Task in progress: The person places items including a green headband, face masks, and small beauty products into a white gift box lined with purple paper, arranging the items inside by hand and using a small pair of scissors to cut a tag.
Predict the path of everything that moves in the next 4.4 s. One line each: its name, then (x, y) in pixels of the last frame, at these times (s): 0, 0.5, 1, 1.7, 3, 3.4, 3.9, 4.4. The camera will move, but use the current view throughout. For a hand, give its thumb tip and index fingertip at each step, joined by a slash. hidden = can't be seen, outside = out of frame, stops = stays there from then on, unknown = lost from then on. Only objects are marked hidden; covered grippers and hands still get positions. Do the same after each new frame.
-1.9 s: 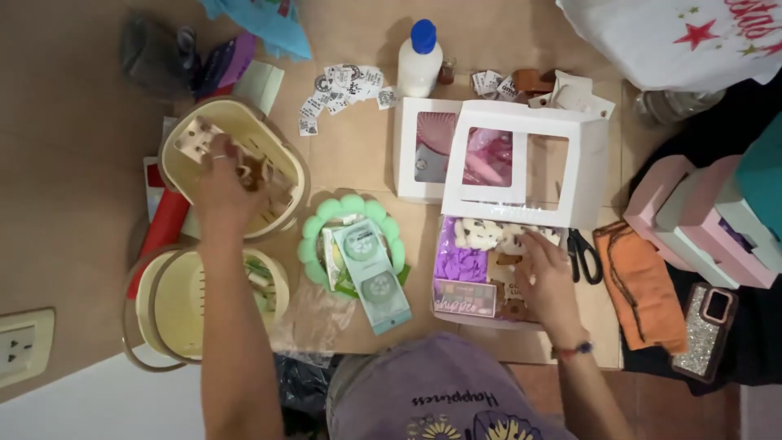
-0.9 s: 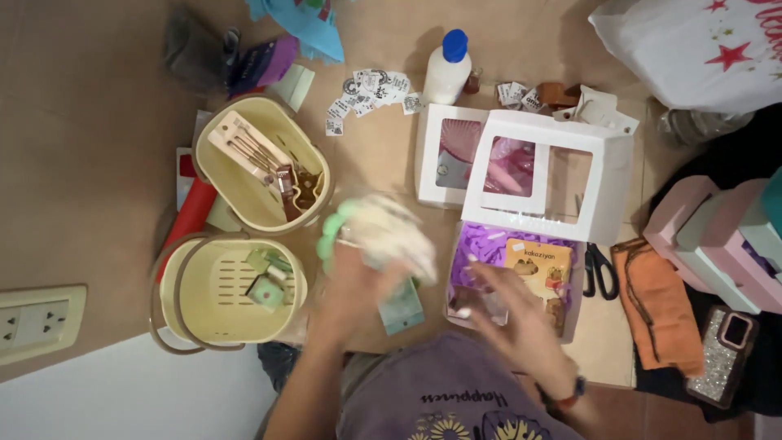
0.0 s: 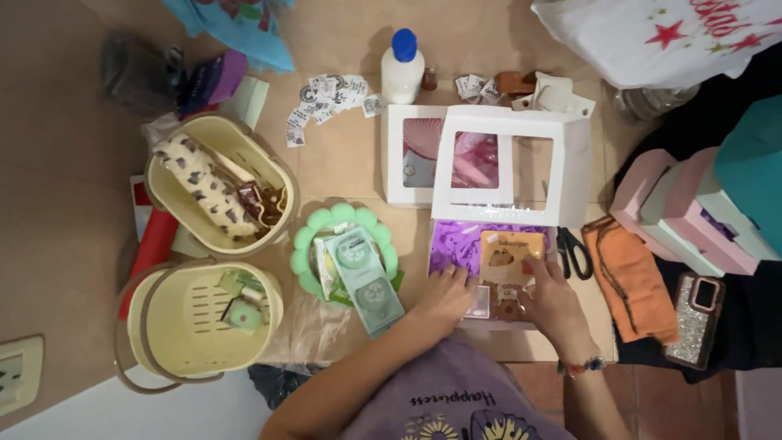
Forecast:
orange capybara accessory card: (511, 271) (507, 269) (553, 266) (176, 166) (209, 164) stops
small pink makeup palette: (468, 301) (479, 304) (486, 300) (171, 201) (229, 203) stops
green scalloped headband: (342, 216) (342, 216) (342, 216) (342, 216) (342, 216) (330, 208) (480, 228) (477, 239)
white gift box with purple shredded paper: (490, 273) (490, 273) (490, 273) (490, 273) (490, 273) (496, 276) (503, 289) (494, 282)
left hand: (469, 289)/(471, 284) (468, 298)/(470, 294) (482, 308)/(473, 295) (168, 202)/(149, 191) (312, 251)/(299, 220) (300, 263)/(284, 235) (444, 273)/(442, 235) (452, 269)/(456, 238)
right hand: (520, 296)/(524, 263) (512, 277)/(539, 245) (587, 259)/(590, 258) (532, 279)/(532, 260) (569, 294)/(569, 279) (504, 322)/(489, 316) (573, 274)/(551, 246) (521, 283)/(525, 255)

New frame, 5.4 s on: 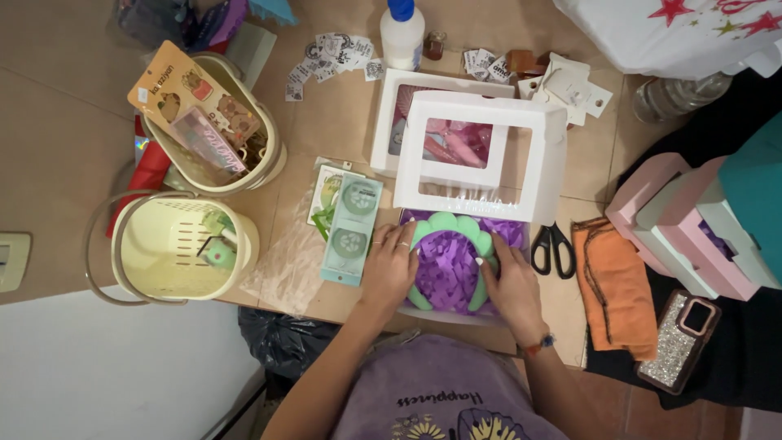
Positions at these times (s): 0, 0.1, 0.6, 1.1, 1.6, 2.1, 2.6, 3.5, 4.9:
pale teal cucumber eye mask packet: (352, 229) (352, 229) (352, 229) (352, 229) (352, 229) (354, 225) (408, 267) (457, 298) (460, 303)
green lip mask sachet: (324, 219) (324, 219) (324, 219) (324, 219) (324, 219) (324, 219) (324, 219) (324, 219) (348, 230)
left hand: (414, 250)/(414, 222) (415, 250)/(419, 221) (414, 253)/(418, 225) (402, 269)/(402, 241) (388, 257)/(381, 230) (367, 270)/(319, 232) (394, 313)/(367, 266) (430, 318)/(456, 285) (349, 241)/(323, 206)
right hand: (480, 263)/(490, 236) (482, 264)/(490, 237) (484, 270)/(493, 240) (517, 274)/(515, 255) (522, 272)/(518, 253) (536, 270)/(529, 255) (542, 274)/(548, 247) (513, 292)/(499, 282) (519, 286)/(517, 275)

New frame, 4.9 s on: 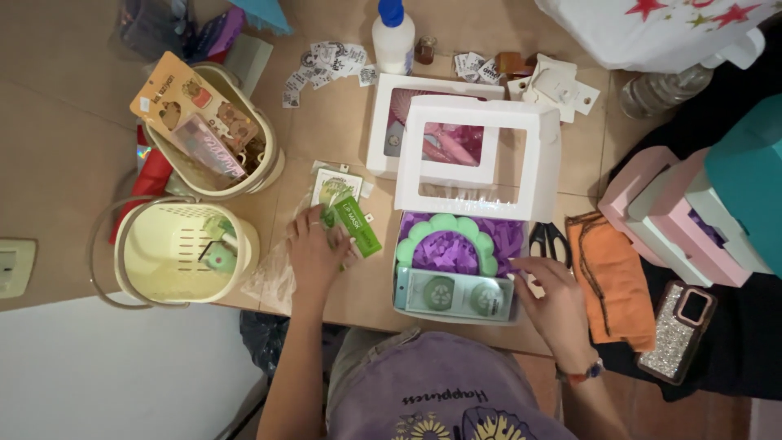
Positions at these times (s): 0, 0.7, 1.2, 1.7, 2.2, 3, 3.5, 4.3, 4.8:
green lip mask sachet: (347, 229) (346, 226) (338, 214) (484, 272) (482, 257) (496, 244) (499, 243) (494, 245) (539, 228)
small avocado-print packet: (336, 191) (338, 190) (334, 184) (470, 252) (516, 244) (540, 300) (519, 292) (522, 289) (565, 284)
left hand: (348, 240)/(322, 206) (336, 225)/(306, 200) (318, 218)/(309, 210) (428, 276)/(427, 267) (420, 257)/(424, 250) (436, 256)/(433, 227) (435, 253)/(433, 224) (415, 262)/(422, 243) (412, 264)/(421, 250)
right hand: (515, 276)/(513, 265) (524, 275)/(522, 263) (525, 272)/(523, 262) (505, 252)/(497, 235) (545, 242)/(544, 229) (529, 249)/(522, 225) (502, 252)/(497, 239) (509, 247)/(502, 236) (560, 241)/(558, 226)

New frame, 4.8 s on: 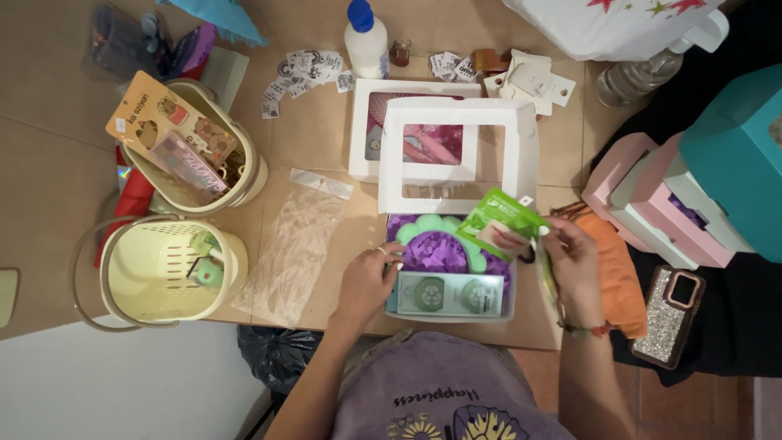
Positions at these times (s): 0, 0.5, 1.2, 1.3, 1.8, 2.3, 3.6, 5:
green scalloped headband: (434, 224) (434, 224) (434, 224) (434, 224) (434, 224) (438, 224) (430, 224) (438, 251)
pale teal cucumber eye mask packet: (447, 295) (447, 295) (447, 295) (447, 295) (447, 295) (448, 294) (521, 230) (497, 236)
green lip mask sachet: (501, 226) (496, 235) (495, 241) (495, 241) (494, 242) (526, 360) (624, 327) (596, 314)
small avocado-print packet: (546, 277) (545, 285) (542, 285) (542, 285) (543, 285) (523, 317) hidden (586, 287)
left hand: (398, 267)/(406, 253) (401, 269)/(406, 257) (405, 271)/(407, 263) (404, 271)/(408, 262) (406, 261)/(401, 264) (404, 241)/(409, 228) (396, 243)/(391, 222) (400, 258)/(393, 237)
right hand: (542, 234)/(538, 219) (538, 243)/(538, 227) (538, 245)/(534, 229) (537, 244)/(533, 228) (533, 240)/(529, 226) (488, 289)/(493, 276) (586, 243)/(578, 245) (564, 246)/(551, 235)

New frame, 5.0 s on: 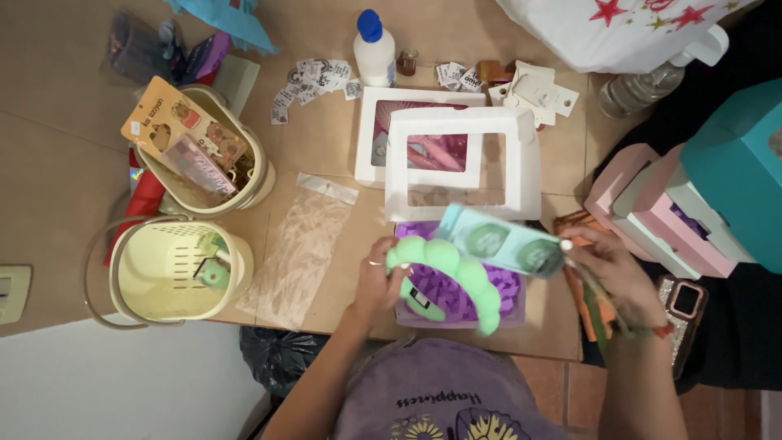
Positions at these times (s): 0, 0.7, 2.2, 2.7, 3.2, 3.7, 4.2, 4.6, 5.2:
green scalloped headband: (442, 254) (408, 263) (434, 220) (433, 217) (435, 215) (438, 220) stops
pale teal cucumber eye mask packet: (501, 241) (446, 241) (447, 241) (451, 239) (451, 245) (455, 254) (452, 260) stops
green lip mask sachet: (599, 320) (495, 297) (482, 320) (473, 322) (478, 324) (484, 332) (477, 327) (487, 323) (512, 345)
small avocado-print packet: (589, 293) (504, 266) (499, 292) (483, 290) (493, 294) (498, 301) (491, 297) (507, 294) (521, 309)
left hand: (405, 261)/(398, 241) (381, 265)/(381, 254) (451, 262)/(455, 256) (448, 254)/(451, 245) (441, 252)/(447, 231) (445, 281)/(452, 236) (444, 274)/(453, 238) (393, 250)/(406, 239) (429, 268)/(439, 249)
right hand: (568, 252)/(554, 241) (488, 229)/(486, 220) (479, 251)/(480, 247) (457, 256)/(476, 247) (466, 253)/(474, 245) (467, 259)/(476, 251) (467, 257)/(480, 250) (485, 255)/(489, 249) (489, 272)/(482, 256)

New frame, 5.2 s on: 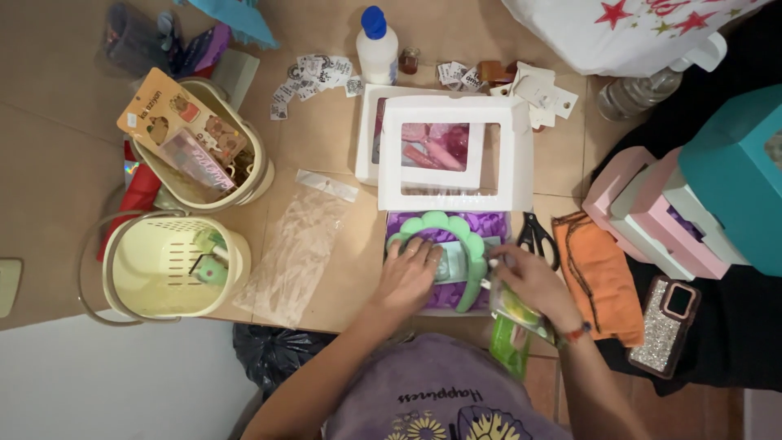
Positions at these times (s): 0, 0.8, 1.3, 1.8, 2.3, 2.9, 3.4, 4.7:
green scalloped headband: (435, 221) (440, 220) (440, 226) (437, 230) (439, 230) (452, 238) (469, 260) (459, 241)
pale teal cucumber eye mask packet: (448, 262) (452, 273) (445, 288) (445, 288) (445, 288) (445, 288) (452, 295) (449, 251)
green lip mask sachet: (511, 345) (489, 330) (485, 334) (508, 351) (517, 318) (491, 341) (503, 348) (499, 346)
small avocado-print packet: (520, 309) (503, 302) (504, 306) (525, 319) (535, 300) (517, 315) (530, 323) (517, 319)
left hand: (429, 267)/(439, 249) (434, 294)/(445, 259) (426, 284)/(431, 253) (408, 282)/(406, 245) (409, 263)/(405, 231) (416, 266)/(413, 248) (427, 297)/(429, 280) (428, 233)/(430, 229)
right hand: (489, 272)/(482, 256) (475, 264)/(486, 258) (477, 267)/(489, 254) (507, 277)/(506, 273) (532, 256)/(516, 270) (479, 275)/(489, 256) (505, 280)/(502, 262) (489, 276)/(494, 269)

